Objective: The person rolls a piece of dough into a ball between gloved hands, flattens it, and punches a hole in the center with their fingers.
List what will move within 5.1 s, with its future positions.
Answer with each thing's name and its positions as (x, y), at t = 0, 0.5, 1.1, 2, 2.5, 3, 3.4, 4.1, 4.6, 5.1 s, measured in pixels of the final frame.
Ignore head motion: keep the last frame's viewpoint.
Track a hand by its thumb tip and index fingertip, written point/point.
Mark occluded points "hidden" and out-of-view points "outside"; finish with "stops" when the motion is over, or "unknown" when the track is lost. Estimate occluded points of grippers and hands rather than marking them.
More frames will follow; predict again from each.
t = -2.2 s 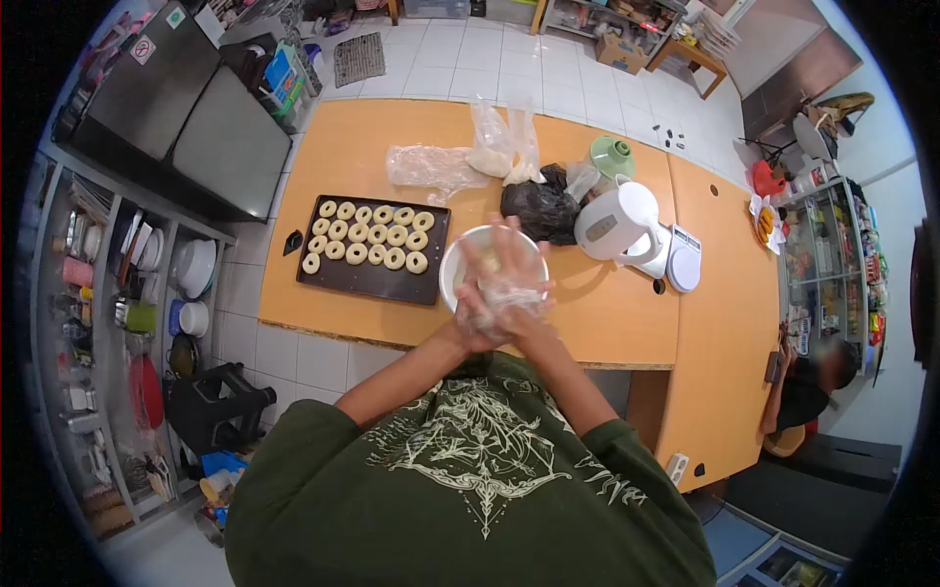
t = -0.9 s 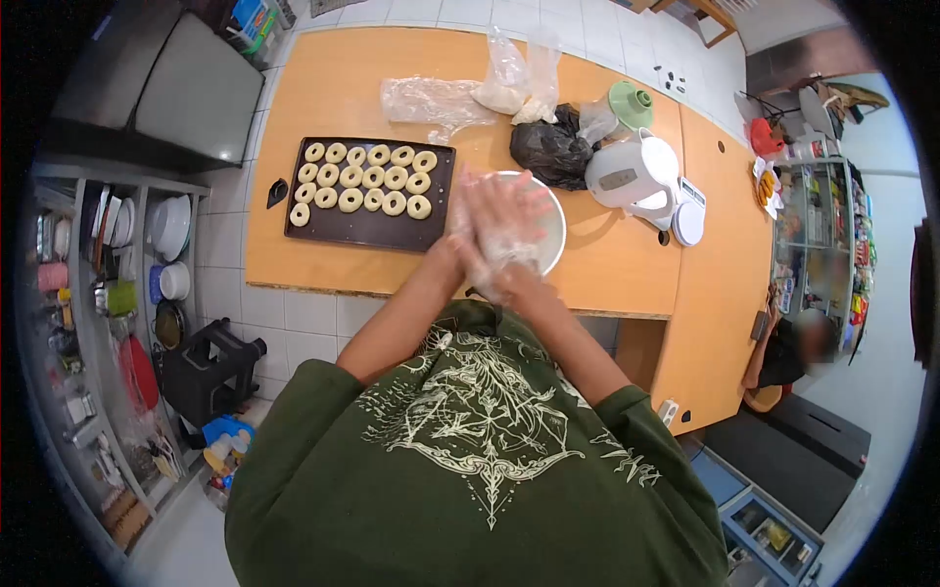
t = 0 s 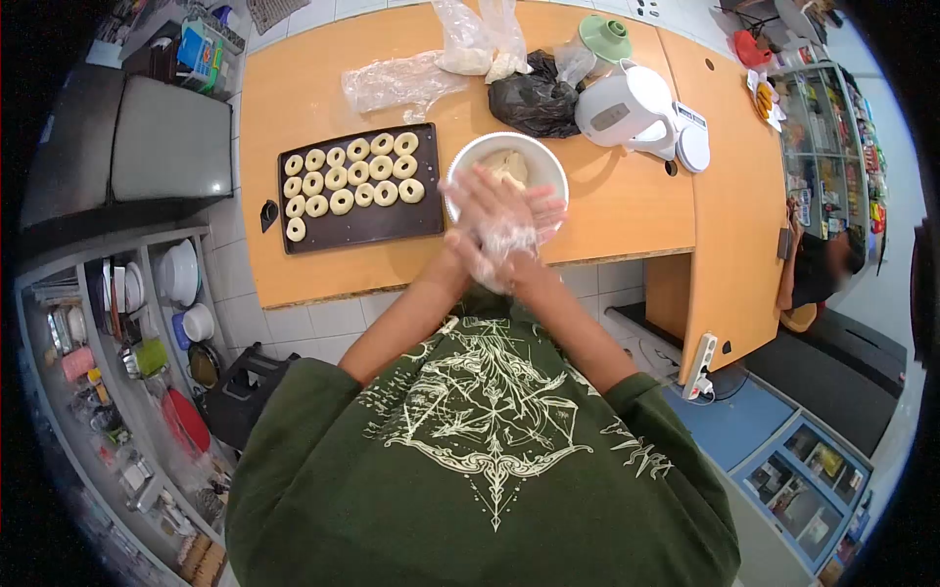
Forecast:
left hand: (461, 175)/(546, 186) (457, 153)/(534, 166) (469, 169)/(552, 178) (492, 155)/(537, 152) (460, 163)/(549, 181) (465, 177)/(543, 197) (472, 168)/(550, 186) (485, 166)/(571, 188) (454, 148)/(545, 153) (532, 160)/(534, 118)
right hand: (464, 225)/(473, 170) (474, 219)/(485, 167) (473, 237)/(481, 176) (495, 161)/(490, 120) (482, 228)/(479, 179) (483, 194)/(513, 163) (501, 200)/(501, 172) (468, 221)/(493, 166) (461, 237)/(466, 168) (555, 161)/(500, 144)

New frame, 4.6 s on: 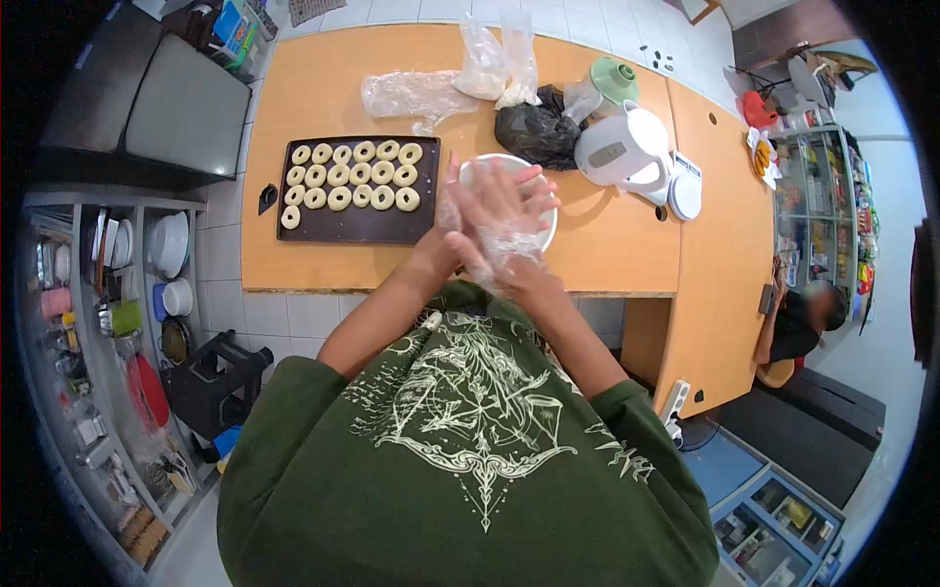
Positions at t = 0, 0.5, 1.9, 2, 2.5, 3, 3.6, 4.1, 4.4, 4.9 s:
left hand: (455, 154)/(539, 172) (525, 175)/(533, 137) (515, 163)/(511, 123) (528, 167)/(526, 128) (463, 155)/(517, 150) (406, 156)/(493, 127) (472, 147)/(542, 156) (453, 165)/(520, 160) (467, 164)/(539, 177) (453, 152)/(530, 167)
right hand: (448, 236)/(463, 173) (547, 180)/(499, 160) (579, 167)/(506, 144) (572, 166)/(507, 145) (488, 168)/(483, 125) (431, 245)/(423, 171) (518, 179)/(517, 109) (461, 212)/(468, 160) (469, 185)/(478, 138) (458, 222)/(465, 166)

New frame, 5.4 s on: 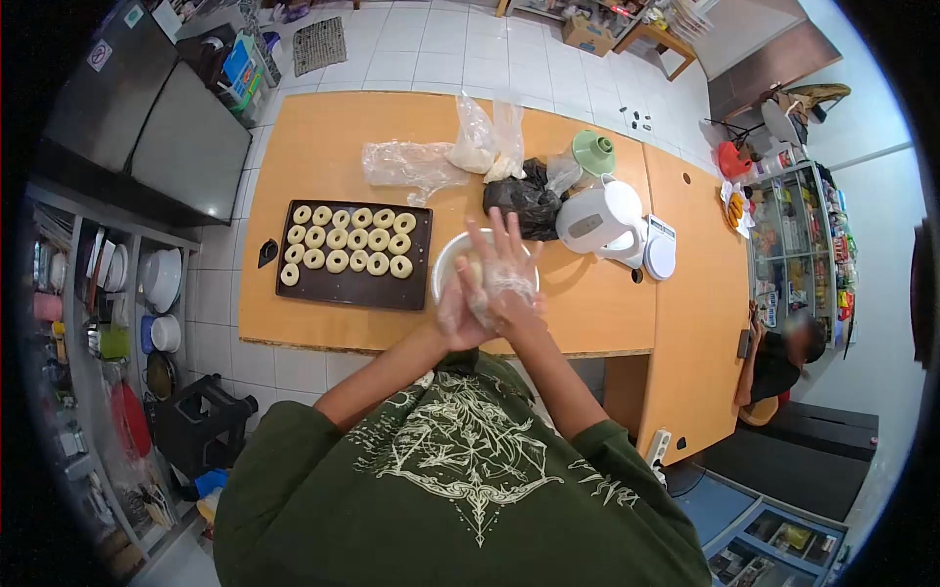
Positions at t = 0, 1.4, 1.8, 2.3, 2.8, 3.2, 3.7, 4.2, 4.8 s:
left hand: (450, 243)/(517, 257) (455, 240)/(523, 246) (463, 242)/(534, 262) (458, 237)/(533, 256) (437, 226)/(511, 249) (431, 236)/(506, 251) (455, 242)/(530, 257) (432, 229)/(516, 245) (443, 233)/(491, 237)
right hand: (445, 276)/(463, 227) (466, 260)/(488, 219) (464, 261)/(480, 223) (467, 267)/(472, 243) (443, 292)/(452, 257) (459, 283)/(472, 242) (457, 278)/(460, 249) (471, 290)/(471, 261) (451, 285)/(454, 255)

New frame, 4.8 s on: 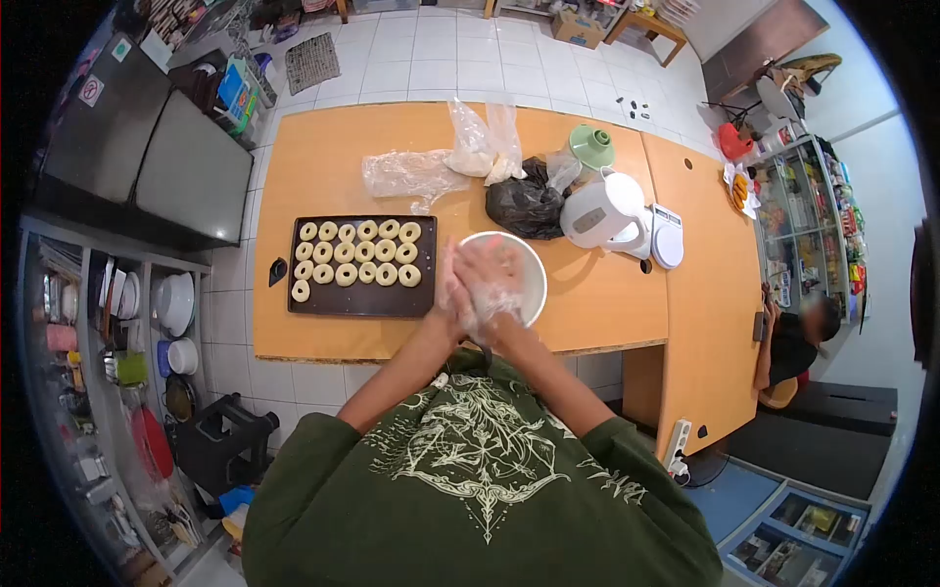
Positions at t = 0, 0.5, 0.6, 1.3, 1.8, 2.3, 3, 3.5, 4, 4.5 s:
left hand: (446, 240)/(494, 239) (430, 248)/(511, 257) (442, 249)/(529, 267) (452, 247)/(525, 256) (434, 239)/(518, 253) (446, 255)/(529, 271) (449, 240)/(517, 250) (470, 252)/(526, 266) (435, 227)/(521, 241) (458, 241)/(517, 259)
right hand: (457, 291)/(457, 260) (477, 287)/(478, 250) (447, 301)/(451, 257) (461, 284)/(473, 246) (472, 287)/(483, 253) (464, 268)/(492, 247) (496, 252)/(495, 220) (478, 260)/(488, 221) (455, 299)/(463, 256) (462, 278)/(472, 243)

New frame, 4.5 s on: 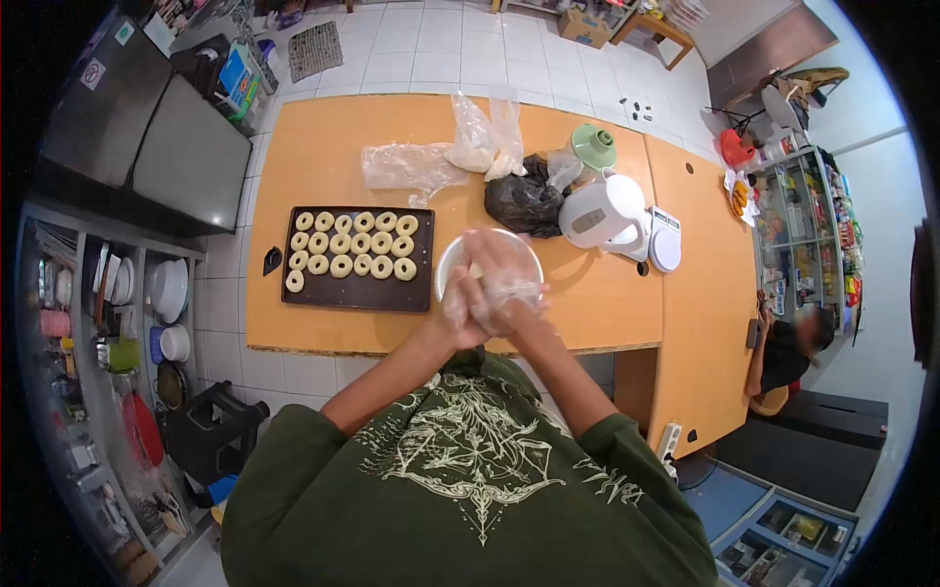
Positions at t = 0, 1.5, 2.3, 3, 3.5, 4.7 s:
small piece of pale dough: hidden hidden (483, 283) (475, 291) (469, 297) hidden
left hand: (457, 237)/(515, 258) (435, 239)/(513, 247) (464, 235)/(518, 242) (449, 257)/(512, 272) (455, 245)/(471, 219) (540, 371)/(568, 303)
right hand: (459, 275)/(471, 239) (435, 275)/(450, 239) (506, 254)/(504, 223) (479, 283)/(478, 244) (492, 266)/(477, 228) (529, 262)/(465, 245)

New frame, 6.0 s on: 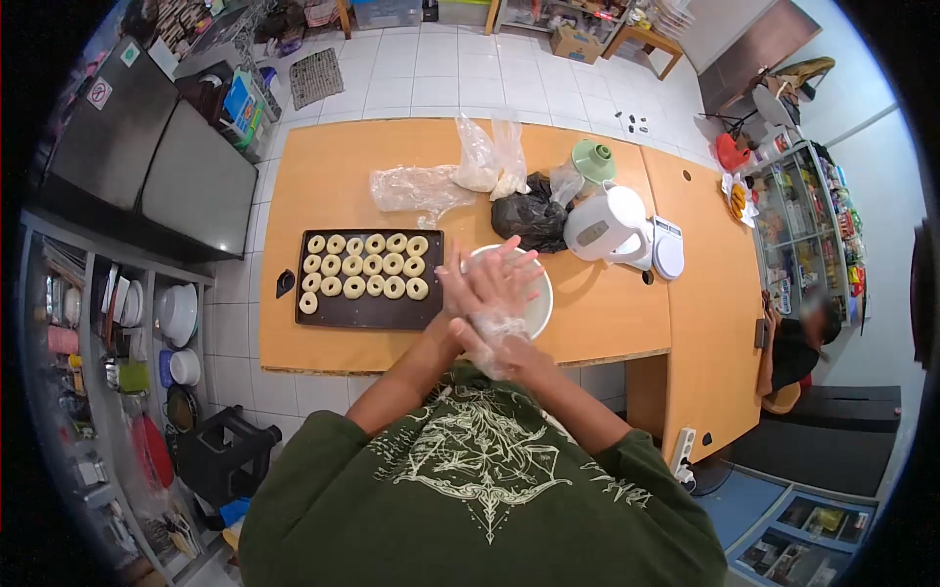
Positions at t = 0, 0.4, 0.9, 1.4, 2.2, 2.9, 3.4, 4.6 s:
small piece of pale dough: hidden hidden (477, 293) (486, 311) (479, 310) (481, 316) stops
left hand: (450, 245)/(523, 242) (421, 282)/(491, 233) (434, 247)/(504, 241) (450, 256)/(518, 253) (443, 255)/(513, 250) (442, 258)/(517, 256) (442, 263)/(514, 258) (445, 266)/(515, 265)
right hand: (444, 329)/(448, 274) (452, 320)/(455, 264) (480, 336)/(488, 286) (473, 356)/(489, 302) (465, 357)/(479, 302) (467, 365)/(478, 309) (460, 372)/(470, 320) unknown

